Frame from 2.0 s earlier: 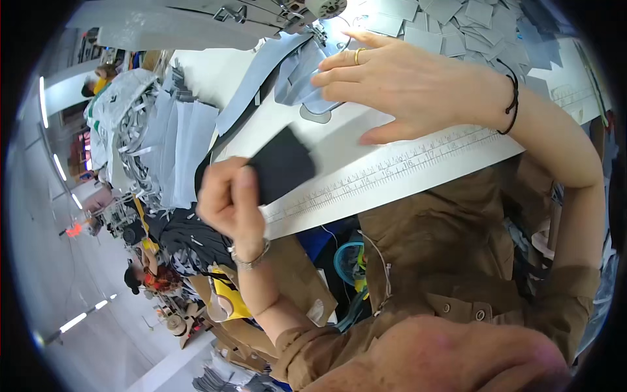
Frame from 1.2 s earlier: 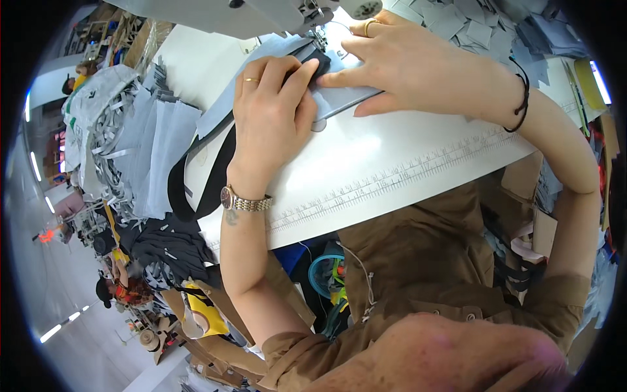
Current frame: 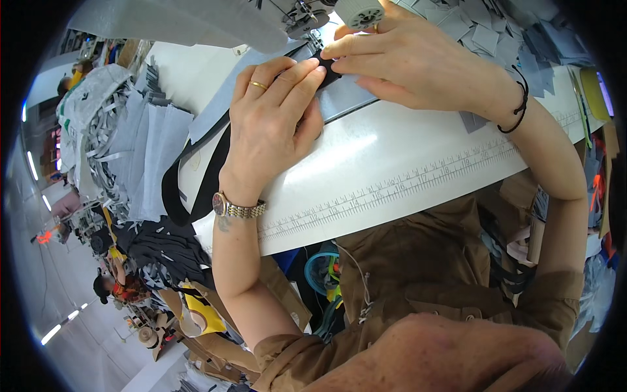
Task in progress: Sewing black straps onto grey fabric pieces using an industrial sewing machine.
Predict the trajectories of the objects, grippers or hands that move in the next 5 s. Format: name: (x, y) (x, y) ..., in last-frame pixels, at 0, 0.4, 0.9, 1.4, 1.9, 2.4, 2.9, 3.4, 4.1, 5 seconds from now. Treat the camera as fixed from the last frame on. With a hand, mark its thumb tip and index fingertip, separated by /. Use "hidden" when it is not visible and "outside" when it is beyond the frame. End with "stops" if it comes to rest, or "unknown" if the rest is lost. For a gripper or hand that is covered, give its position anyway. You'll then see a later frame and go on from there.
long black strap: (179, 216) (173, 209) (189, 214) (213, 217) (215, 227) (177, 215) (178, 222) (181, 224) (177, 219) (176, 213)
narrow grey ribbon: hidden hidden hidden hidden (254, 231) (230, 220) (269, 225) (355, 186) (319, 94) (333, 82)
left hand: (306, 97)/(320, 74) (316, 94)/(323, 73) (163, 208)/(161, 203) (202, 214)/(191, 202) (255, 243)/(236, 230) (196, 231)/(195, 212) (267, 245)/(258, 222) (353, 209)/(360, 207) (285, 117)/(287, 112) (317, 92)/(321, 85)
right hand: (363, 77)/(350, 67) (374, 69)/(346, 61) (379, 59)/(351, 49) (378, 58)/(351, 48) (374, 63)/(349, 52) (368, 72)/(346, 58) (366, 78)/(340, 58) (355, 71)/(340, 61) (355, 81)/(334, 63) (352, 82)/(343, 70)

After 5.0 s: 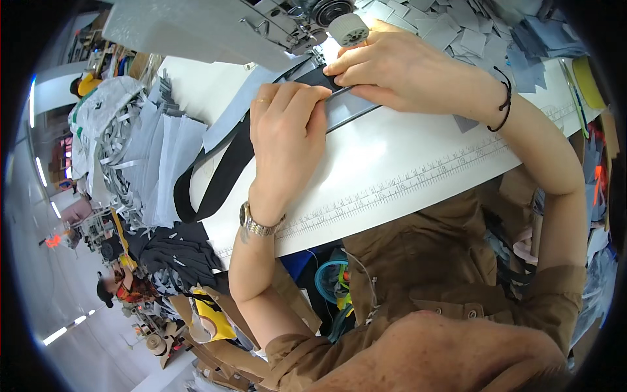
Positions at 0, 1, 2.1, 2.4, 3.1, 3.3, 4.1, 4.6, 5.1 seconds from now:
long black strap: (191, 216) (190, 215) (191, 213) (190, 212) (189, 217) (190, 217) (182, 213) (219, 207) (192, 214)
grey-blue fabric panel: (238, 106) (238, 106) (238, 106) (238, 106) (238, 106) (238, 106) (254, 87) (232, 84) (299, 68)
narrow grey ribbon: (336, 93) (335, 89) (326, 78) (327, 78) (324, 77) (325, 76) (279, 130) (283, 125) hidden
left hand: (322, 103)/(325, 96) (324, 100)/(328, 92) (310, 94)/(316, 82) (310, 94)/(317, 81) (312, 105)/(318, 82) (313, 109)/(322, 79) (220, 138)/(217, 129) (189, 145)/(178, 136) (306, 99)/(316, 82)
right hand: (354, 92)/(345, 81) (350, 92)/(346, 82) (360, 92)/(348, 83) (359, 91)/(347, 82) (357, 86)/(330, 75) (365, 84)/(340, 74) (360, 83)/(333, 73) (357, 84)/(335, 77) (359, 92)/(345, 83)

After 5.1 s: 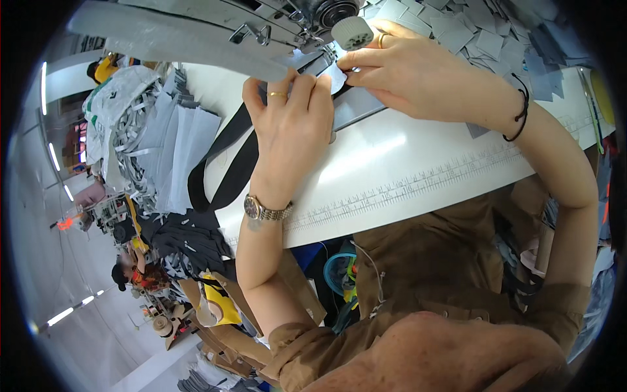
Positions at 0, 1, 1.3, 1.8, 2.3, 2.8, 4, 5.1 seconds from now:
long black strap: (203, 204) (202, 204) (202, 202) (203, 202) (204, 199) (203, 223) (205, 215) (208, 219)
grey-blue fabric panel: (309, 66) (270, 67) (314, 58) (330, 58) (322, 63) (256, 53) (400, 125) (291, 55)
narrow grey ribbon: hidden hidden hidden hidden hidden hidden (335, 181) (317, 140)
left hand: (319, 94)/(328, 77) (323, 90)/(331, 77) (324, 85)/(332, 74) (318, 90)/(327, 71) (301, 73)/(314, 55) (289, 93)/(301, 72) (337, 114)/(340, 96) (309, 75)/(322, 58)
right hand: (372, 89)/(358, 80) (375, 88)/(357, 77) (375, 87)/(357, 70) (375, 87)/(363, 67) (373, 78)/(347, 55) (377, 86)/(355, 78) (372, 91)/(358, 85) (367, 51)/(372, 47)

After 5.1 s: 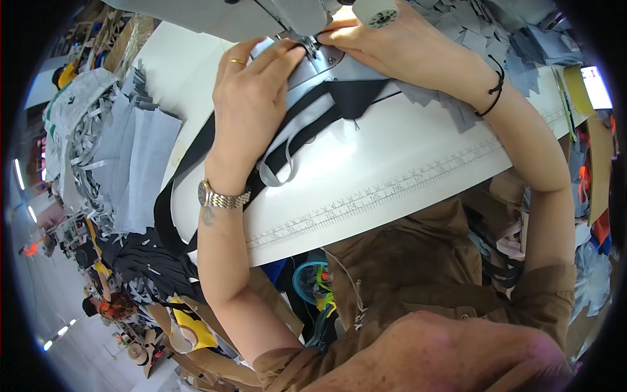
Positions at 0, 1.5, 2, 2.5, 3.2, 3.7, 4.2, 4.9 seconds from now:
long black strap: (171, 238) (162, 218) (163, 220) (164, 222) (242, 247) (269, 304) (289, 254) (308, 257)
grey-blue fabric panel: (266, 47) hidden hidden hidden (237, 92) (287, 226) (383, 184) (378, 186)
narrow grey ribbon: (289, 142) hidden hidden hidden (258, 108) hidden hidden hidden
left hand: (282, 71)/(297, 53) (297, 90)/(307, 78) (287, 81)/(304, 63) (279, 71)/(286, 51) (218, 115)/(214, 104) (149, 158)/(147, 148) (290, 104)/(296, 97) (287, 87)/(293, 81)
right hand: (348, 46)/(352, 43) (357, 72)/(358, 67) (350, 56)/(354, 54) (350, 47)/(344, 40) (284, 173)/(266, 166) (423, 285)/(417, 277) (359, 155)/(351, 145) (373, 162)/(366, 153)

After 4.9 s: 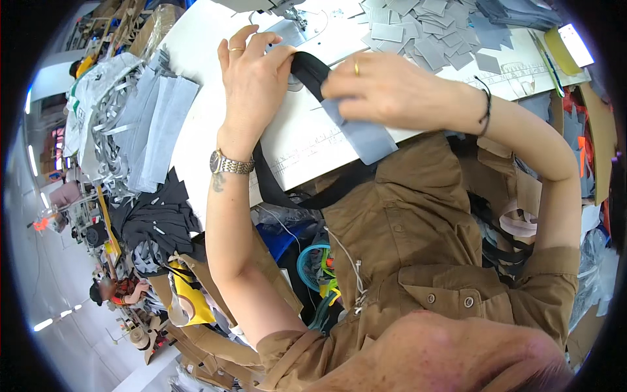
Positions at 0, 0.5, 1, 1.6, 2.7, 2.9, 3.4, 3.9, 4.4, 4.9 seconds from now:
long black strap: (299, 203) (318, 207) (286, 197) (280, 196) (295, 223) (292, 223) (292, 225) (289, 224) (288, 220) (285, 217)
grey-blue fabric panel: (364, 137) (365, 152) (338, 117) (334, 109) (319, 72) (320, 74) (319, 71) (314, 72) (316, 72) (320, 63)
small grey square label: hidden hidden hidden hidden hidden hidden (317, 33) (315, 50) stops
left hand: (285, 57)/(290, 53) (337, 103)/(333, 85) (302, 48)/(296, 33) (303, 58)/(306, 43) (307, 57)/(311, 41) (307, 56)/(312, 40) (308, 55)/(306, 38) (296, 72)/(305, 53) (302, 75)/(309, 56) (309, 77)/(314, 55)
right hand: (356, 112)/(348, 102) (392, 149)/(371, 140) (349, 82)/(331, 73) (354, 90)/(337, 75) (340, 65)/(318, 29) (343, 63)/(329, 37) (353, 37)/(333, 28) (355, 102)/(331, 86) (356, 95)/(340, 85) (355, 96)/(340, 87)

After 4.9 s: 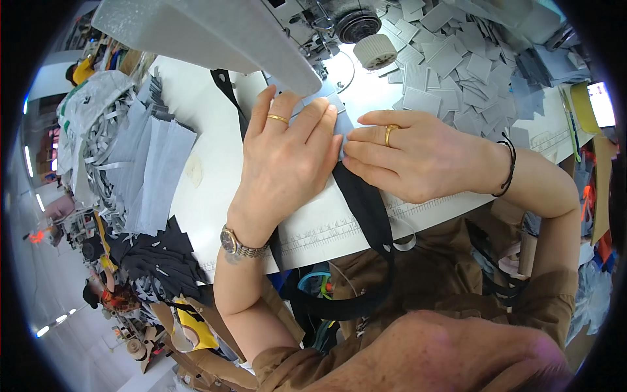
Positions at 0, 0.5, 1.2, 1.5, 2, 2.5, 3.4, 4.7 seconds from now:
long black strap: (304, 299) (300, 297) (303, 293) (303, 294) (217, 214) (280, 197) (256, 173) (268, 220)
grey-blue fabric panel: (341, 122) (322, 99) (307, 69) (293, 72) (365, 197) (362, 201) (354, 171) (330, 123)
narrow grey ribbon: (406, 242) (384, 209) hidden hidden hidden hidden hidden hidden
small grey square label: (336, 103) hidden hidden hidden hidden (349, 161) (323, 115) hidden
left hand: (325, 136)/(334, 112) (308, 101)/(313, 78) (298, 94)/(304, 72) (309, 109)/(292, 87) (351, 234)/(367, 218) (313, 160)/(333, 128) (333, 123)/(312, 82) (301, 96)/(298, 71)
right hand: (378, 166)/(363, 157) (366, 164)/(338, 132) (355, 159)/(331, 111) (352, 149)/(339, 111) (248, 200)/(211, 171) (430, 279)/(430, 272) (360, 119)/(355, 108) (377, 160)/(379, 155)

